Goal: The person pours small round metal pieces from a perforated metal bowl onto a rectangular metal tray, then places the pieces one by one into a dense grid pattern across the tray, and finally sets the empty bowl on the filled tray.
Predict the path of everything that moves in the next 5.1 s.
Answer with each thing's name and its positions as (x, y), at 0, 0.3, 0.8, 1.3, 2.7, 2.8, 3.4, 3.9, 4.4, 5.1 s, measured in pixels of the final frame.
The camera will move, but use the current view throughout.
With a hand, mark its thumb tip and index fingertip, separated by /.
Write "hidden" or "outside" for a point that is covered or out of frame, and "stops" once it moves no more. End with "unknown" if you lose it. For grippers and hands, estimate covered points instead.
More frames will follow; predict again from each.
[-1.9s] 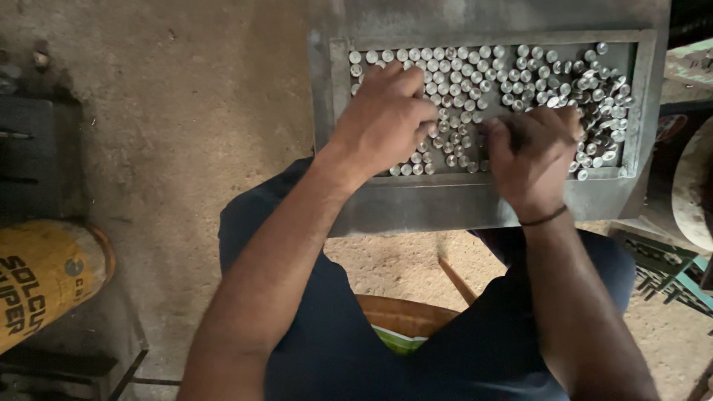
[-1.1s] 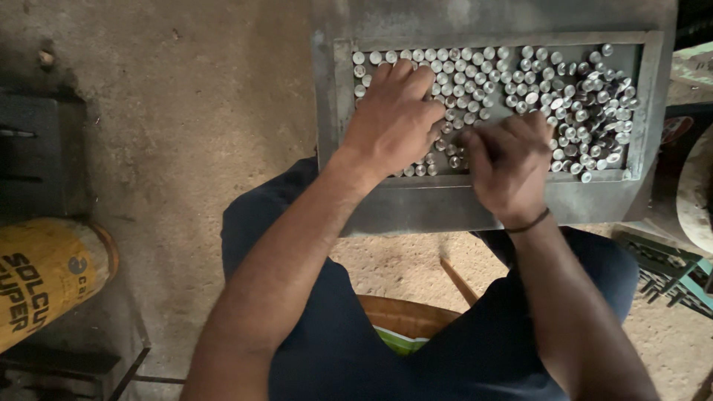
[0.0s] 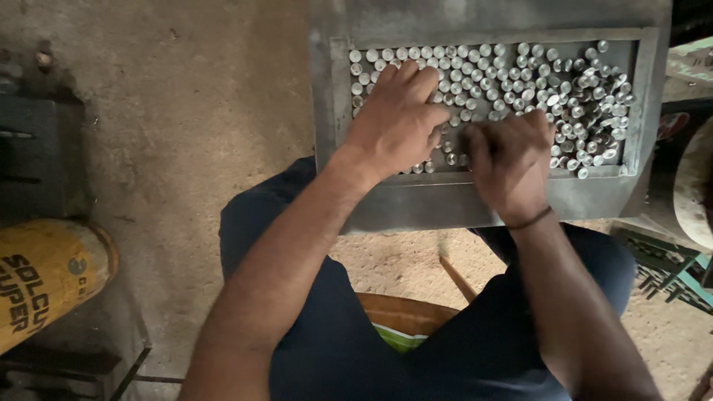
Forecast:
left hand: (434, 135)/(439, 121) (438, 122)/(438, 113) (441, 115)/(439, 108) (417, 154)/(419, 144) (412, 109)/(408, 97) (418, 128)/(417, 118) (423, 128)/(422, 121) (414, 112)/(409, 96) (369, 147)/(370, 133) (373, 146)/(376, 138)
right hand: (475, 132)/(476, 135) (475, 145)/(477, 145) (481, 160)/(486, 158) (452, 155)/(449, 138) (458, 136)/(461, 128) (457, 132)/(461, 128) (473, 118)/(476, 112) (496, 103)/(506, 84) (491, 113)/(492, 110) (492, 108)/(492, 112)

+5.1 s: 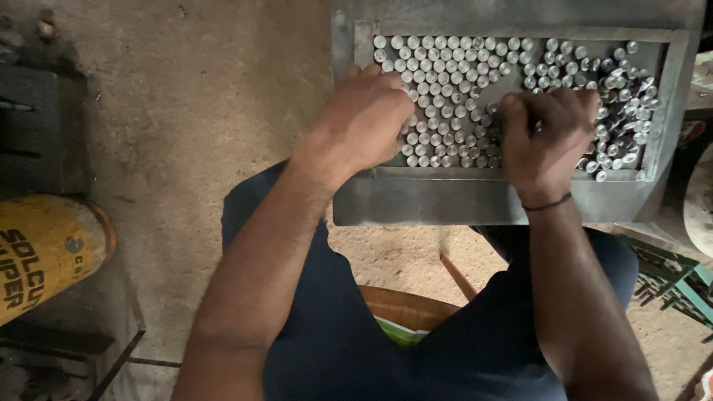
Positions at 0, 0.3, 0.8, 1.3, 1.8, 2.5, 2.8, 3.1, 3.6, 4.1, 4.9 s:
left hand: (391, 137)/(394, 129) (394, 133)/(390, 130) (428, 167)/(429, 151) (428, 157)/(425, 153) (362, 15)/(348, 20) (350, 21)/(331, 23) (357, 30)/(322, 2) (356, 31)/outside (359, 20)/outside (489, 125)/(496, 104) (493, 116)/(487, 109)
right hand: (516, 104)/(515, 109) (525, 106)/(523, 102) (522, 103)/(520, 103) (536, 146)/(551, 131) (506, 140)/(510, 133) (529, 148)/(567, 127) (440, 180)/(511, 114) (443, 160)/(509, 83) (462, 167)/(521, 94) (476, 166)/(557, 116) (574, 144)/(583, 136)

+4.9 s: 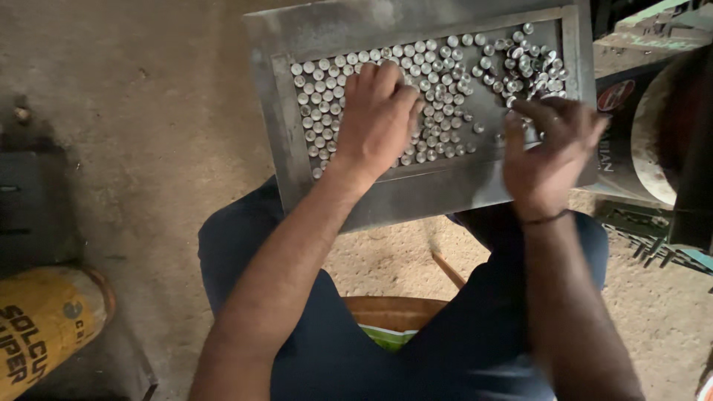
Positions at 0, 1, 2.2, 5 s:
small round silver metal pieces: (435, 102) (436, 101) (432, 97) (415, 107)
left hand: (420, 109)/(413, 104) (420, 128)/(417, 124) (423, 134)/(424, 121) unknown
right hand: (502, 120)/(509, 111) (500, 114)/(503, 111) (577, 75)/(589, 60) (470, 119)/(474, 120)

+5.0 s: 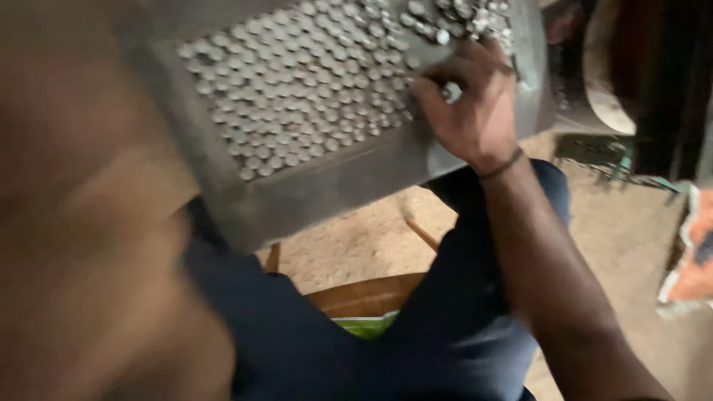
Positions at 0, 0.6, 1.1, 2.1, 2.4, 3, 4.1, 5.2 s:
small round silver metal pieces: (356, 76) (362, 56) (363, 55) (366, 56) (366, 56) (370, 57) stops
right hand: (423, 80)/(427, 80) (412, 106)/(417, 97) (415, 59)/(413, 29) (422, 48)/(427, 48) (425, 60)/(432, 57) (405, 83)/(409, 74) (388, 106)/(391, 99) (391, 106)/(395, 96)

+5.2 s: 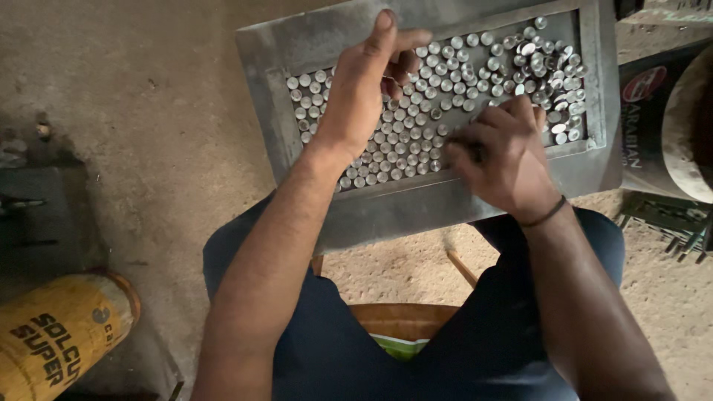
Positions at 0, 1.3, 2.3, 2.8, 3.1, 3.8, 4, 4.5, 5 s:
left hand: (380, 31)/(428, 43) (440, 110)/(436, 105) (440, 106)/(444, 95) (449, 106)/(446, 95) (446, 108)/(445, 100) (447, 55)/(445, 49) (458, 59)/(448, 47) (464, 66)/(467, 50) (465, 69)/(479, 44)
right hand: (452, 151)/(457, 142) (475, 103)/(480, 98) (489, 73)/(492, 63) (482, 83)/(485, 81) (513, 71)/(513, 61) (513, 75)/(520, 63) (510, 78)/(511, 69) (499, 72)/(503, 61) (507, 75)/(509, 51)

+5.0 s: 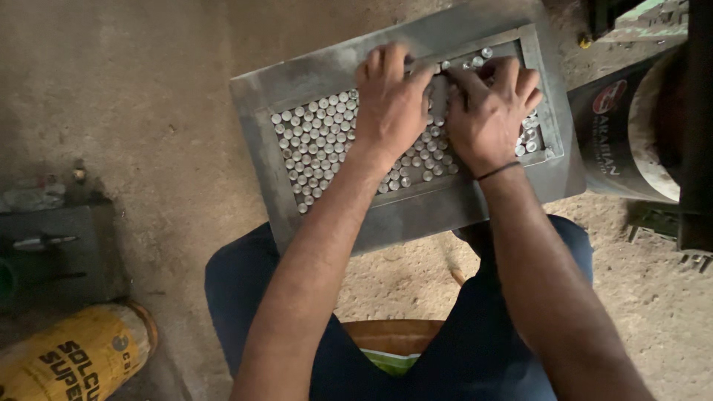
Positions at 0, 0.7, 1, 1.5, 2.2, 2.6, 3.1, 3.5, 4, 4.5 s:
left hand: (423, 93)/(431, 70) (429, 102)/(430, 88) (430, 93)/(432, 80) (439, 87)/(442, 76) (435, 99)/(434, 83) (431, 92)/(434, 79) (437, 97)/(437, 82) (438, 87)/(436, 72) (440, 93)/(433, 81) (438, 115)/(432, 104)
right hand: (461, 96)/(459, 74) (474, 94)/(480, 79) (459, 98)/(463, 82) (469, 84)/(470, 74) (464, 77)/(468, 73) (457, 86)/(462, 80) (469, 95)/(473, 85) (472, 76)/(479, 68) (473, 90)/(478, 86) (476, 113)/(480, 99)

